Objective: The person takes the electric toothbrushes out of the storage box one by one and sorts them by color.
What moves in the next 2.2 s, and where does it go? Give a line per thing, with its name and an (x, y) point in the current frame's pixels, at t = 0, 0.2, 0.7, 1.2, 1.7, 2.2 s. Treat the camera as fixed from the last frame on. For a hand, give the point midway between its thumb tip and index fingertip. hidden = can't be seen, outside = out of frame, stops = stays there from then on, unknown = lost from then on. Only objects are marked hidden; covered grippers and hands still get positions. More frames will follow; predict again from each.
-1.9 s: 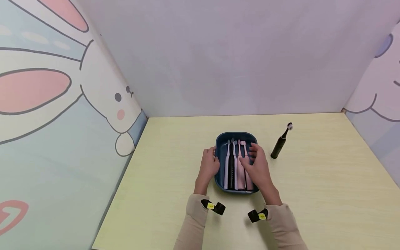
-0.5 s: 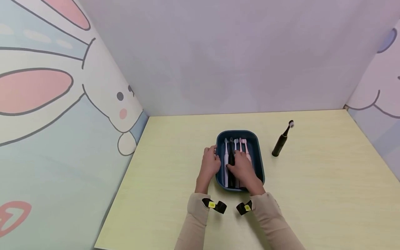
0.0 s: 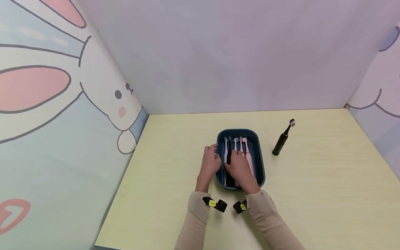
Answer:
black electric toothbrush: (229, 160) (229, 159) (230, 157) (235, 148) (241, 139) (257, 135)
right hand: (229, 158) (229, 158) (230, 155) (235, 145) (242, 140) (259, 137)

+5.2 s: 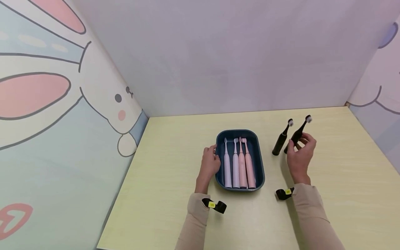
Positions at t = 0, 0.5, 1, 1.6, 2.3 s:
right hand: (300, 137) (299, 138) (299, 139) (308, 143) (281, 148)

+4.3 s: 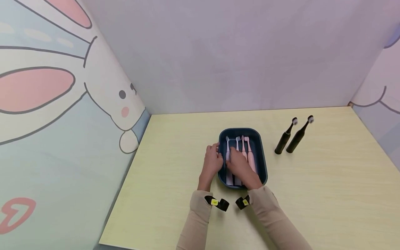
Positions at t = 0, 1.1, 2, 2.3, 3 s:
lavender electric toothbrush: (228, 159) (227, 157) (232, 150) (237, 146) (261, 141)
right hand: (229, 155) (225, 156) (233, 145) (238, 142) (264, 139)

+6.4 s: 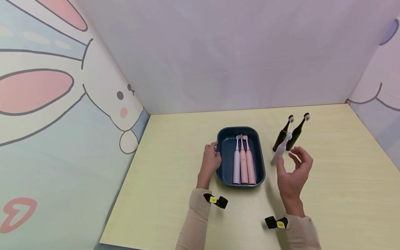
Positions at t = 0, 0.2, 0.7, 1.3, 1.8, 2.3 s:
lavender electric toothbrush: (237, 160) (237, 160) (237, 160) (237, 160) (236, 156) (230, 156)
right hand: (292, 153) (280, 155) (251, 151) (242, 151) (236, 153) (232, 154)

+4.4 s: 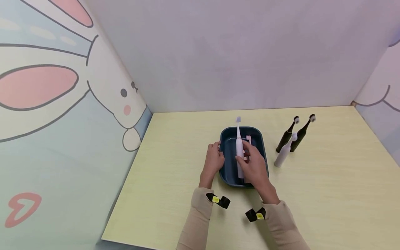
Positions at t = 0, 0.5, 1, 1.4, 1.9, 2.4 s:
lavender electric toothbrush: (239, 149) (256, 150) (290, 157) (299, 156) (300, 152) (298, 150)
right hand: (240, 149) (258, 155) (292, 163) (301, 160) (303, 153) (301, 153)

